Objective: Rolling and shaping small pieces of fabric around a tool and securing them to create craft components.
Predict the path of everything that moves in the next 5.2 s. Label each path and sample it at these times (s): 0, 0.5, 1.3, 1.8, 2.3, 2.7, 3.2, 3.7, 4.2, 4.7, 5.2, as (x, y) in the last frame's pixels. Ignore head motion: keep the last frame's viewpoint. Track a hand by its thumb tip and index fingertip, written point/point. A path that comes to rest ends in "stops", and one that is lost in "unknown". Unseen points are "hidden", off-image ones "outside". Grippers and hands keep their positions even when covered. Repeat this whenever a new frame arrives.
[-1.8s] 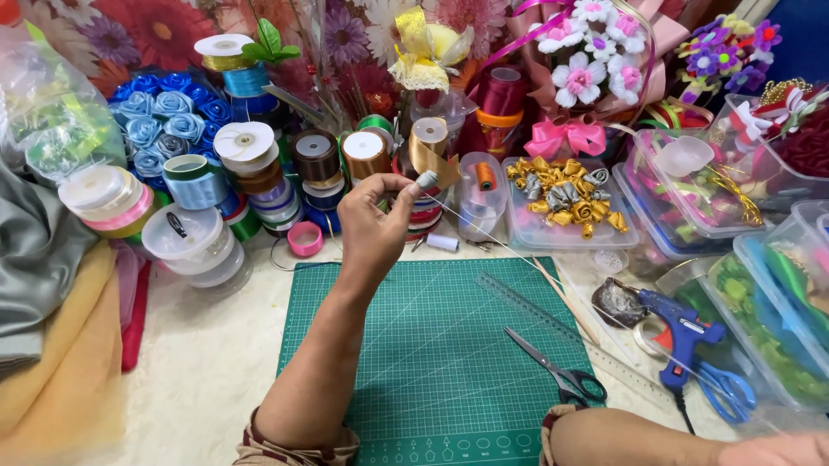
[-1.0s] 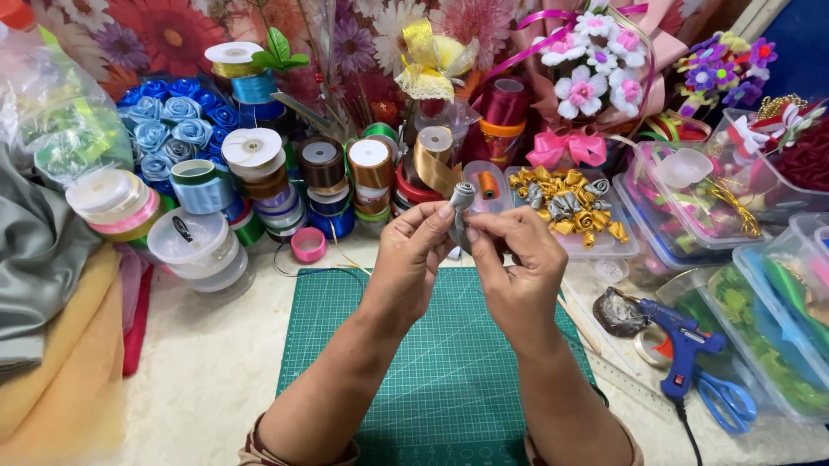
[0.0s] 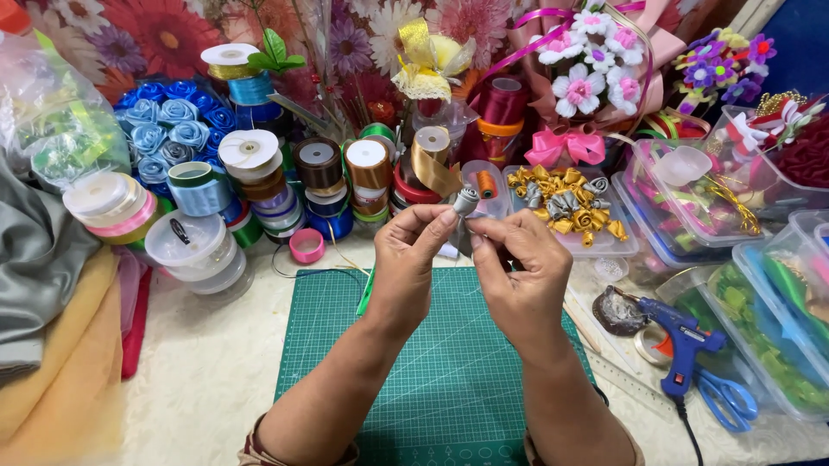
silver ribbon rosebud: (464, 208) (463, 207) (462, 209) (470, 215) (476, 225) (484, 227) (491, 223) (401, 170) (459, 207) (462, 210) (467, 214)
needle with white thread: (471, 234) (472, 235) (472, 232) (473, 232) (487, 242) (496, 235) (561, 281) (577, 316) (468, 233) (473, 234) (475, 236)
left hand: (458, 212)/(459, 210) (455, 213)/(457, 212) (451, 214)/(456, 216) (462, 219)/(465, 221) (468, 226)/(471, 231) (475, 236)/(470, 233) (484, 231)/(478, 227) (391, 181)/(391, 182) (447, 212)/(453, 212) (452, 214)/(457, 214) (463, 218)/(464, 216)
right hand: (478, 232)/(467, 221) (477, 233)/(464, 219) (478, 224)/(469, 221) (468, 227)/(474, 223) (476, 248)/(497, 219) (482, 239)/(497, 216) (586, 297)/(598, 295) (817, 451)/(788, 438) (475, 226)/(462, 217) (478, 230)/(467, 220) (484, 230)/(469, 222)

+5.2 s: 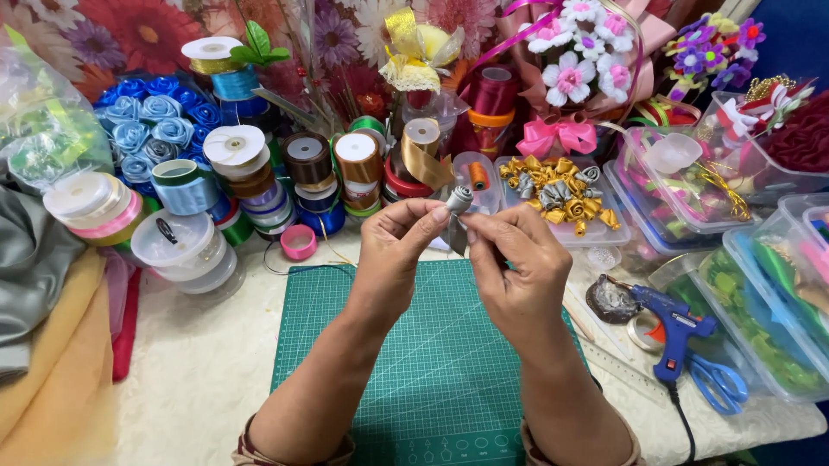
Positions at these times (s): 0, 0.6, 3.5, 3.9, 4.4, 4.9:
silver ribbon rosebud: (457, 207) (461, 212) (392, 174) (437, 208) (454, 219) (469, 236)
black-handled scissors: (515, 343) (515, 343) (515, 343) (515, 343) (563, 383) (569, 371)
needle with white thread: (465, 229) (469, 231) (517, 282) hidden hidden hidden
left hand: (453, 211)/(454, 210) (458, 216)/(460, 213) (380, 179)/(376, 187) (429, 205)/(418, 214) (446, 214)/(439, 222) (462, 231)/(459, 237)
right hand: (474, 223)/(459, 216) (476, 224)/(463, 222) (783, 437)/(777, 438) (541, 399)/(536, 388) (577, 409)/(584, 394) (578, 404)/(582, 386)

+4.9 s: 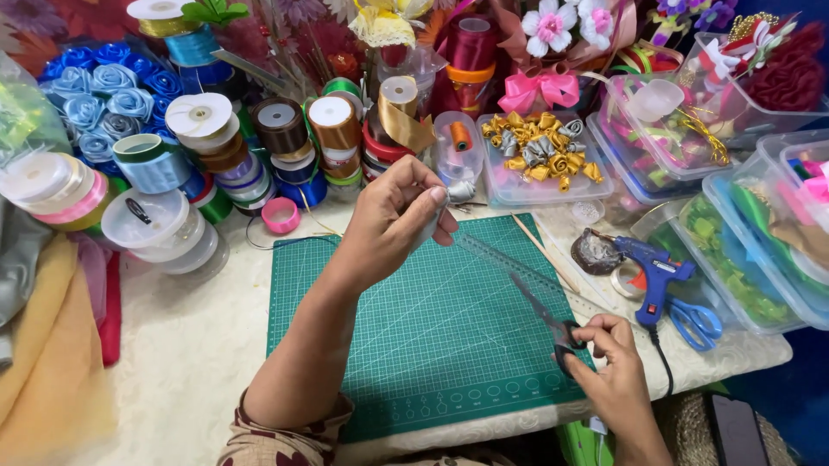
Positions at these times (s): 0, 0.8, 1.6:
silver ribbon rosebud: (449, 198) (479, 236) (490, 244)
black-handled scissors: (554, 326) (508, 323) (509, 319)
left hand: (442, 193)/(439, 200) (472, 229)/(467, 234) (482, 238)/(479, 243)
right hand: (565, 357)/(569, 340) (510, 364)/(501, 339) (514, 355)/(502, 336)

